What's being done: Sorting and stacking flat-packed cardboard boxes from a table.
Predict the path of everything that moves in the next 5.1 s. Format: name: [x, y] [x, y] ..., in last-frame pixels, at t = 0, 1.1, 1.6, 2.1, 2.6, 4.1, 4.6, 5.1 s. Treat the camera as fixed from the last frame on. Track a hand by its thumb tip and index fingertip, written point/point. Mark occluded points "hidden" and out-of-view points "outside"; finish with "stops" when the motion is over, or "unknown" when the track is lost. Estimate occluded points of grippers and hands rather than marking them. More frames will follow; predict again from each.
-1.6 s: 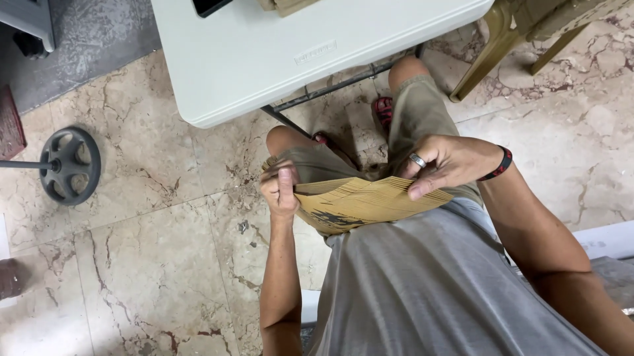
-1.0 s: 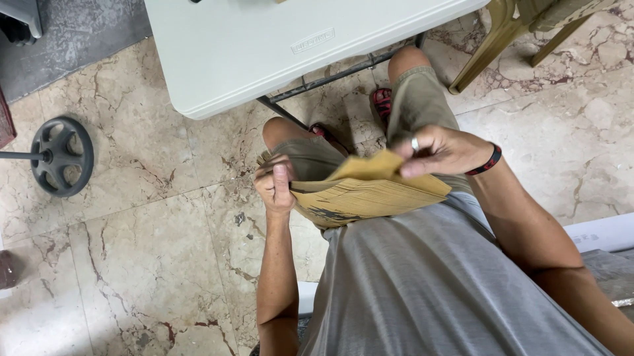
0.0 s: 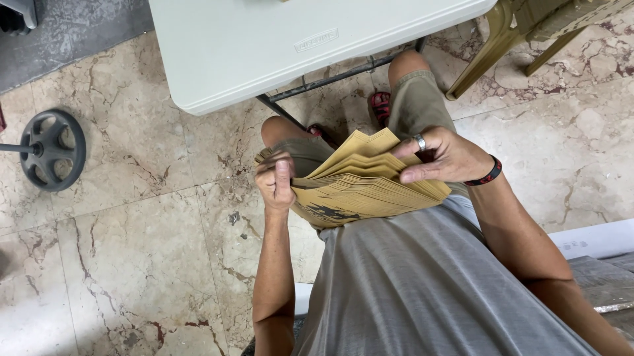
bundle of flat printed cardboard boxes: [359, 186] [353, 183] [354, 183] [353, 183] [352, 182] [339, 183] [341, 177] [344, 174]
left hand: [282, 162]/[294, 184] [282, 157]/[293, 183] [284, 158]/[294, 183] [284, 157]/[293, 183] [284, 157]/[294, 183] [290, 152]/[295, 180] [293, 146]/[297, 175] [293, 144]/[296, 175]
right hand: [398, 183]/[379, 162] [395, 169]/[372, 148] [391, 183]/[373, 160] [390, 170]/[373, 163] [387, 183]/[369, 159] [378, 159]/[360, 153] [384, 160]/[361, 140] [374, 170]/[361, 136]

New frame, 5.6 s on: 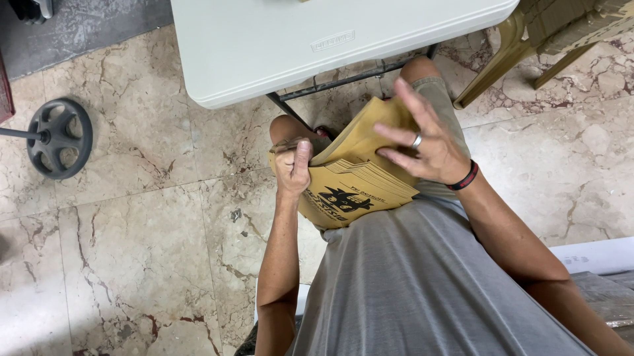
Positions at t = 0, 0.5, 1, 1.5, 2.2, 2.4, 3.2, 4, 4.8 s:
bundle of flat printed cardboard boxes: [350, 172] [347, 171] [347, 173] [348, 173] [348, 172] [348, 172] [362, 154] [365, 154] [365, 161]
left hand: [304, 142]/[304, 172] [303, 143]/[305, 173] [304, 143]/[305, 173] [305, 143]/[305, 173] [305, 143]/[306, 172] [306, 143]/[307, 171] [370, 76]/[355, 114] [396, 90]/[381, 118] [398, 93]/[383, 119]
right hand: [385, 151]/[372, 133] [378, 173]/[366, 145] [378, 168]/[366, 144] [377, 159]/[369, 145] [372, 173]/[361, 149] [372, 169]/[362, 148] [417, 105]/[416, 93] outside outside

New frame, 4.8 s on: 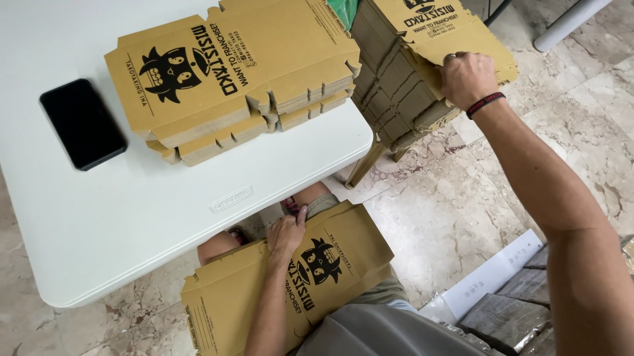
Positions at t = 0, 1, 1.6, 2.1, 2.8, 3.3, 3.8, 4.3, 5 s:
bundle of flat printed cardboard boxes: [292, 282] [292, 283] [292, 275] [293, 279] [289, 339] [289, 339] [311, 296] [317, 293] [286, 225]
few foil-backed flat cardboard boxes: [451, 35] hidden hidden [524, 207] [374, 230] [296, 275] [306, 286] [315, 287] hidden
left hand: [304, 208]/[298, 235] [312, 212]/[307, 215] [312, 219]/[308, 217] [311, 223]/[308, 216] [379, 294]/[345, 237] [202, 335]/[203, 343] [205, 320]/[195, 312] [227, 305]/[218, 299] [157, 324]/[116, 291]

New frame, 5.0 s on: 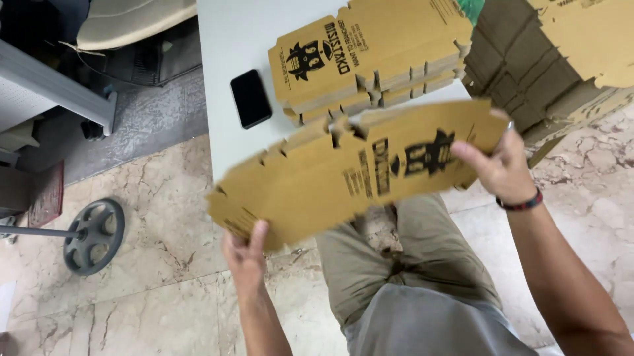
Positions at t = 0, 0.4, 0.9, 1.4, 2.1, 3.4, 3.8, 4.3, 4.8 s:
bundle of flat printed cardboard boxes: [357, 170] [330, 102] [325, 93] [334, 97] [337, 3] [360, 35] [355, 28] [357, 36] [355, 36]
left hand: [267, 222]/[249, 201] [253, 137]/[226, 114] [252, 142]/[228, 123] [253, 142]/[230, 124] [248, 41]/[236, 23] [281, 49]/[250, 48] [304, 105]/[258, 73] [302, 104]/[282, 78] [302, 108]/[270, 75]
right hand: [454, 147]/[456, 116] [426, 84]/[440, 52] [434, 72]/[444, 22] [440, 81]/[440, 71] outside outside outside [451, 3]/[453, 5] [448, 3]/[455, 3]

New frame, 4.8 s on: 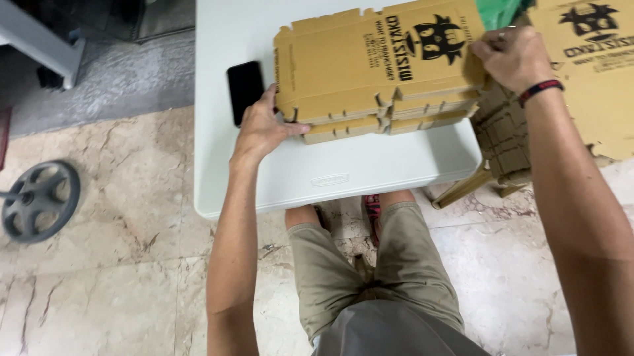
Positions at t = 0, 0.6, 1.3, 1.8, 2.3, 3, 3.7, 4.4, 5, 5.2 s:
stack of flat printed cardboard boxes: [591, 69] [591, 69] outside outside outside outside outside outside [393, 261] [369, 217]
left hand: [309, 130]/[278, 84] [294, 147]/[245, 98] [268, 161]/[261, 153] [264, 163]/[257, 155] [265, 163]/[260, 154] [268, 167]/[264, 154] [472, 226]/[468, 208] [519, 177]/[479, 176] [305, 243]/[301, 215] [271, 210]/[256, 175]
right hand: [475, 46]/[481, 46] [548, 32]/[558, 22] outside outside outside outside [624, 160]/[611, 161] outside/[621, 200] [491, 243]/[518, 258] [482, 197]/[483, 167]

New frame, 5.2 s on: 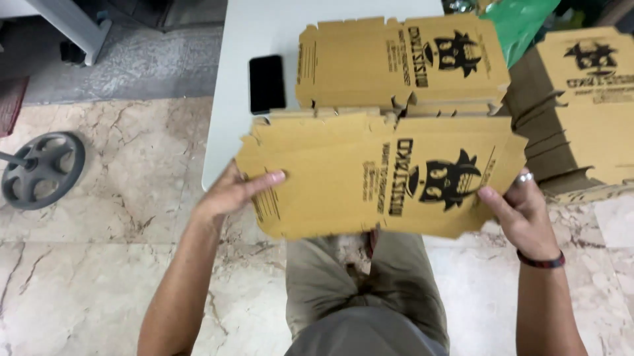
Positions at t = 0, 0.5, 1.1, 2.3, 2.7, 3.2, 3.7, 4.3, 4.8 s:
stack of flat printed cardboard boxes: [381, 176] [368, 115] [363, 114] [357, 222] [339, 265] [340, 275] [329, 287] [344, 300] [349, 313]
left hand: [283, 179]/[270, 149] [274, 124]/[257, 92] [275, 126]/[259, 96] [299, 241]/[278, 236] [274, 258]/[260, 268] [284, 260]/[293, 253] [251, 281]/[257, 264] [299, 251]/[296, 234] [313, 254]/[313, 278]
right hand: [484, 195]/[488, 166] [457, 136]/[488, 101] [461, 126]/[489, 76] [418, 253]/[423, 236] [388, 232]/[400, 227] [344, 221]/[363, 228] [345, 241]/[368, 235] [325, 274]/[357, 267] [316, 293]/[351, 278]

